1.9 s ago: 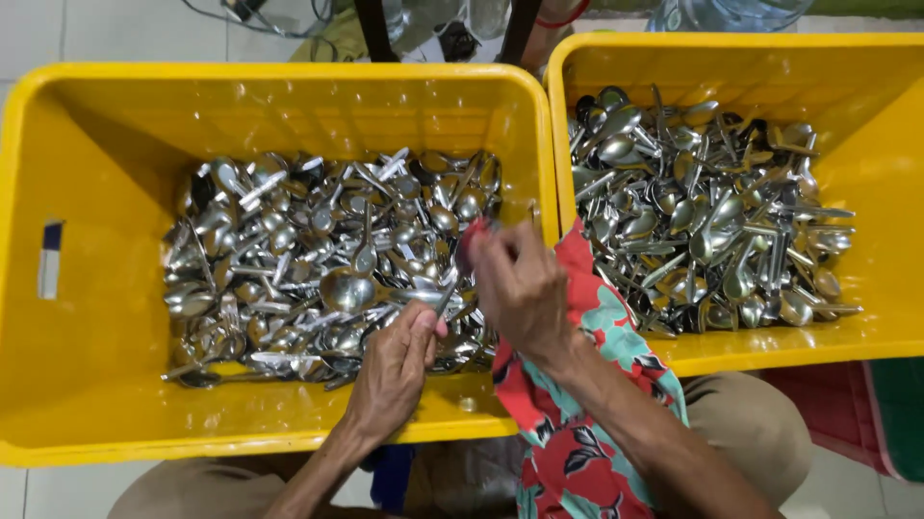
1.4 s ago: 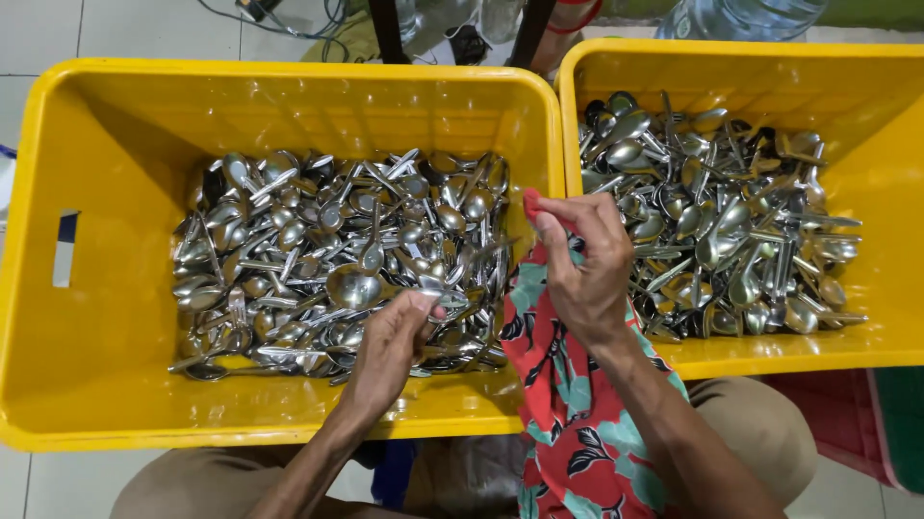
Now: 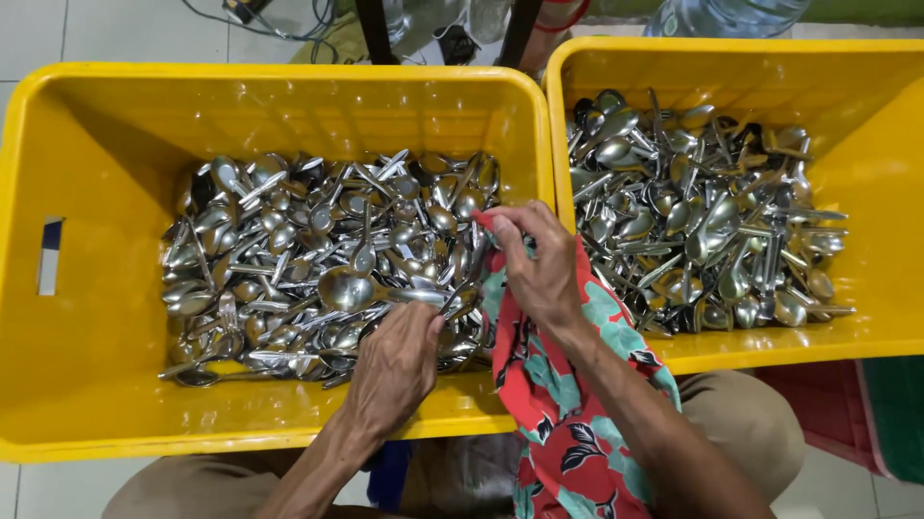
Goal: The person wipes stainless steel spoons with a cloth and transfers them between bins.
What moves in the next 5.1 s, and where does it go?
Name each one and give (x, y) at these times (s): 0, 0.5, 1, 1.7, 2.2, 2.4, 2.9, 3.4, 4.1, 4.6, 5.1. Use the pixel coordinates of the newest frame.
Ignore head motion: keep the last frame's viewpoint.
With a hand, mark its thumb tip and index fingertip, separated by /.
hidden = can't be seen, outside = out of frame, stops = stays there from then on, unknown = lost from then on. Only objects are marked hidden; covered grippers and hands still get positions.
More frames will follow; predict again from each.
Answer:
red floral cloth: (577, 392) (568, 382) (566, 377) (570, 376) (562, 389) (561, 388) (553, 393) (555, 373) (558, 366) (559, 358) (558, 380)
steel tablespoon: (462, 281) (430, 236) (438, 240) (444, 267) (470, 273) (484, 269) (504, 251) (611, 230) (544, 252) (575, 232) (572, 285)
left hand: (441, 320)/(433, 326) (415, 290)/(423, 305) (437, 293)/(443, 304) (453, 299)/(466, 294) (473, 304)/(470, 321) (482, 312)/(484, 329) (490, 324)/(494, 325) (456, 328)/(462, 320) (391, 300)/(443, 270) (414, 316)/(432, 285) (429, 320)/(448, 297)
right hand: (496, 221)/(484, 213) (486, 243)/(482, 244) (482, 254)/(469, 252) (453, 291)/(454, 281) (470, 255)/(482, 277) (489, 233)/(503, 256) (514, 210)/(520, 222) (631, 165)/(606, 177) (510, 299)/(512, 293) (544, 244)/(572, 267) (527, 314)/(534, 280)

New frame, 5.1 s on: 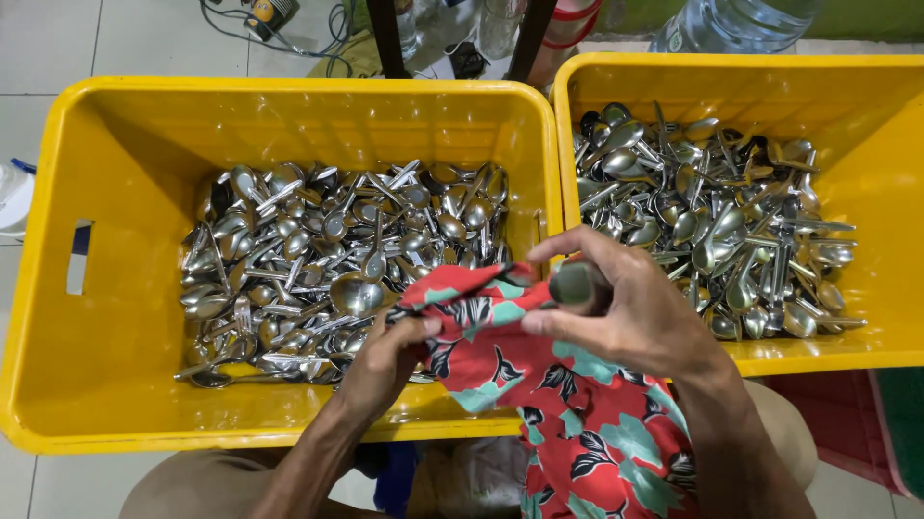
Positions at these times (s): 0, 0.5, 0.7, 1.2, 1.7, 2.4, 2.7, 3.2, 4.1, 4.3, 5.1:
red floral cloth: (563, 382) (519, 346) (509, 363) (553, 355) (563, 396) (587, 407) (579, 403) (583, 392) (584, 384) (583, 386) (580, 404)
steel tablespoon: (577, 288) (495, 424) (491, 363) (434, 337) (490, 308) (692, 178) hidden hidden hidden hidden hidden
short steel soup spoon: hidden hidden hidden hidden hidden hidden hidden hidden hidden (350, 214) (460, 282)
left hand: (437, 323)/(455, 301) (376, 269)/(430, 262) (385, 274)/(441, 265) (434, 294)/(452, 305) (433, 298)/(473, 314) (508, 375)/(481, 403) (520, 397)/(535, 400) (366, 236)/(373, 219) (340, 220)/(329, 224) (343, 233)/(340, 252) (447, 303)/(441, 323)
right hand: (533, 317)/(540, 284) (502, 437)/(498, 386) (508, 367)/(505, 332) (457, 418)/(436, 384) (509, 256)/(502, 272) (785, 130)/(762, 139) (635, 281)/(628, 295) (549, 308)/(532, 291) (532, 266)/(512, 253) (532, 257)/(520, 244) (471, 266)/(477, 263)

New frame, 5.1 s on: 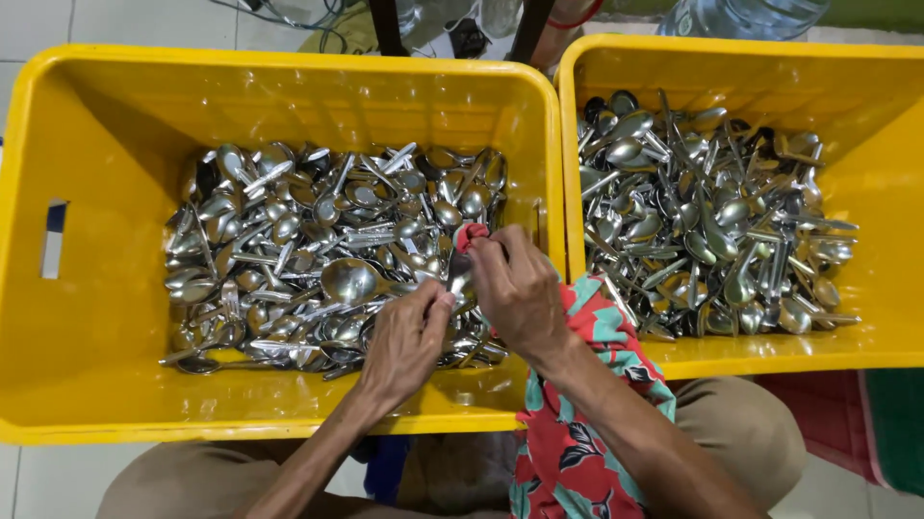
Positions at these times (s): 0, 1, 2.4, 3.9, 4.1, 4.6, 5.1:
red floral cloth: (580, 404) (597, 387) (588, 404) (592, 377) (586, 391) (606, 387) (607, 394)
short steel soup spoon: (459, 274) (464, 265) (461, 268) (393, 245) (422, 267) (443, 296) (457, 291)
left hand: (445, 296)/(438, 316) (444, 303)/(439, 314) (446, 300)/(457, 313) (400, 258)/(420, 253) (412, 269)/(430, 279) (438, 318)/(444, 307) (442, 317)/(451, 283)
right hand: (470, 258)/(477, 255) (465, 273)/(475, 272) (490, 253)/(476, 227) (467, 280)/(455, 269) (520, 247)/(516, 246) (475, 282)/(464, 250) (476, 284)/(461, 254)

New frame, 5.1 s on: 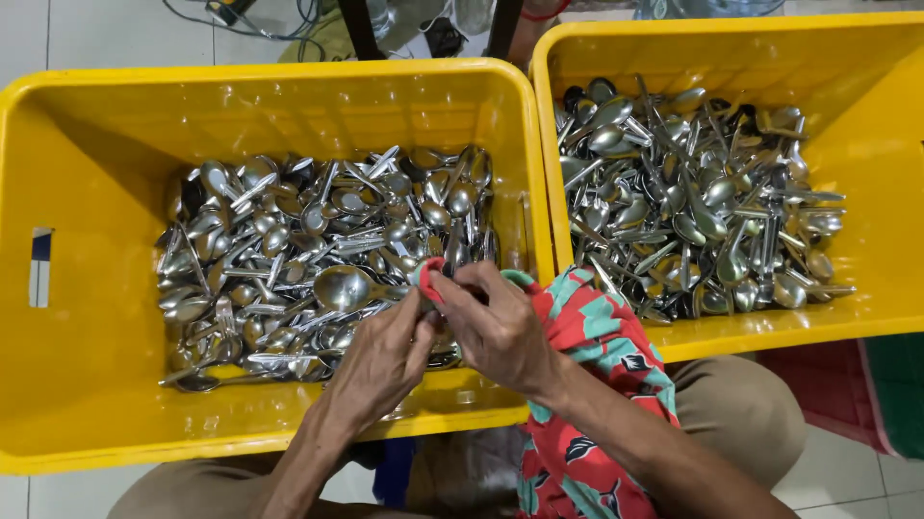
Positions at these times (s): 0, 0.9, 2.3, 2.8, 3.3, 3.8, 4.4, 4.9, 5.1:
red floral cloth: (592, 386) (589, 393) (582, 377) (590, 380) (586, 395) (592, 390) (577, 381) (570, 383) (559, 377)
short steel soup spoon: (440, 296) (429, 295) (409, 317) (420, 316) (408, 317) (444, 303) (419, 286) (420, 244) (658, 104)
left hand: (427, 322)/(434, 288) (432, 311)/(414, 274) (372, 254)/(421, 268) (388, 264)/(438, 266) (399, 272)/(416, 258) (427, 292)/(437, 267) (393, 269)/(396, 262) (355, 265)/(349, 259) (430, 387)/(431, 392)
right hand: (457, 287)/(438, 259) (447, 286)/(451, 279) (416, 334)/(410, 320) (427, 319)/(424, 313) (461, 319)/(456, 313) (451, 277)/(448, 259) (436, 311)/(438, 288) (461, 280)/(457, 311) (578, 216)/(514, 235)

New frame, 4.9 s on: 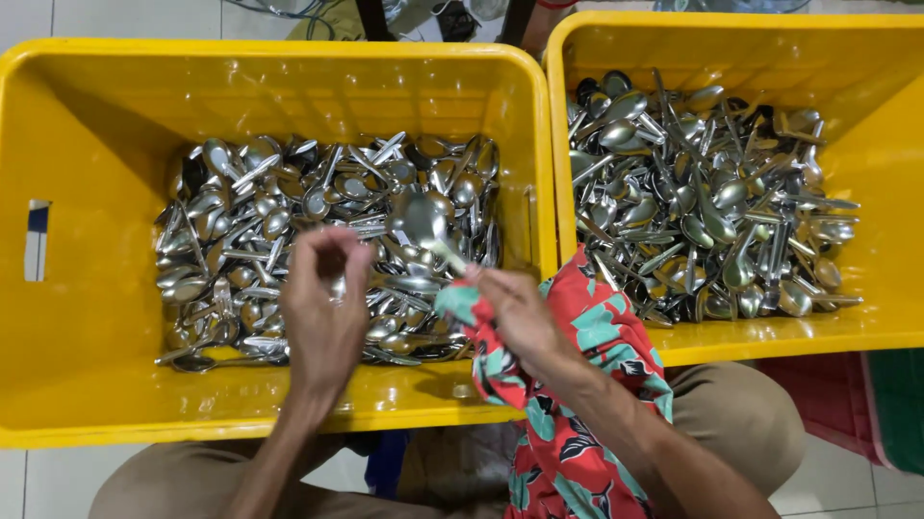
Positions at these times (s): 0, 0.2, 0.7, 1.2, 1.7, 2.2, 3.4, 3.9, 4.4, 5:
short steel soup spoon: (430, 234) (688, 98) hidden hidden hidden hidden hidden hidden hidden hidden
large steel serving spoon: (375, 281) (375, 281) (375, 281) (375, 281) (390, 285) (445, 249) (461, 258) (406, 239) (407, 251) (449, 266)
left hand: (363, 253)/(357, 246) (436, 381)/(436, 386) (461, 370)/(473, 355) (425, 279)/(440, 264) (303, 282)/(307, 270) (375, 278)/(375, 288) (439, 308)/(443, 317) (409, 296)/(439, 300) (422, 306)/(426, 318) (437, 320)/(440, 335)
right hand: (470, 272)/(464, 304) (596, 212)/(528, 229) (580, 211)/(534, 224) (585, 205)/(548, 218) (572, 210)/(541, 209) (513, 237)/(512, 218) (501, 223)/(503, 219) (555, 191)/(553, 181) (522, 209)/(517, 179) (529, 198)/(521, 180)

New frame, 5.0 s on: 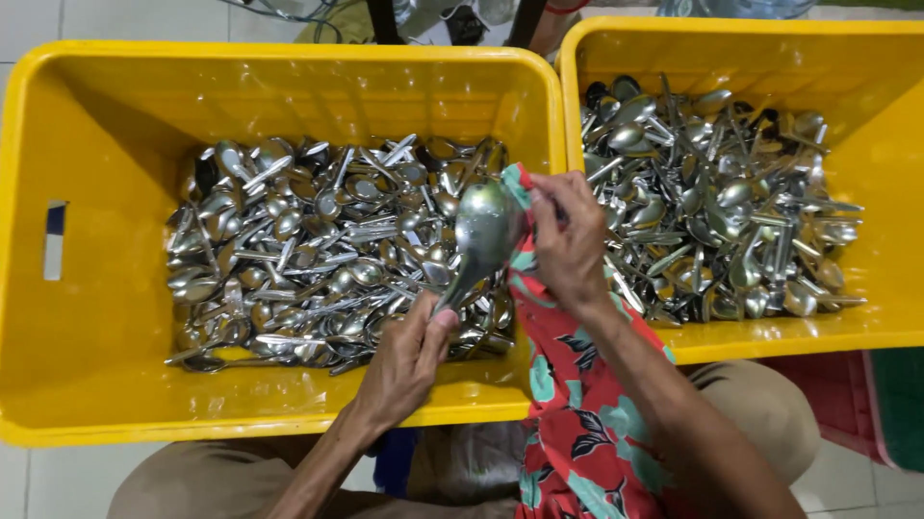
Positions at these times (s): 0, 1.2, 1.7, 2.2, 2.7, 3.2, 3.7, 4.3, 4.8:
large steel serving spoon: (479, 242) (476, 271) (477, 245) (463, 237) (434, 220) (419, 259) (309, 254) (422, 264) (408, 259)
left hand: (446, 315)/(448, 330) (447, 321)/(445, 321) (430, 305)/(445, 293) (441, 308)/(439, 311) (430, 297)/(438, 301) (417, 273)/(411, 262) (245, 252)/(267, 284) (380, 296)/(395, 292) (355, 283)/(353, 260)
right hand: (535, 196)/(527, 179) (503, 234)/(495, 212) (522, 218)/(523, 211) (448, 271)/(454, 268) (539, 208)/(530, 207) (451, 299)/(457, 291) (536, 208)/(529, 192) (517, 197)/(517, 197) (571, 162)/(565, 161)

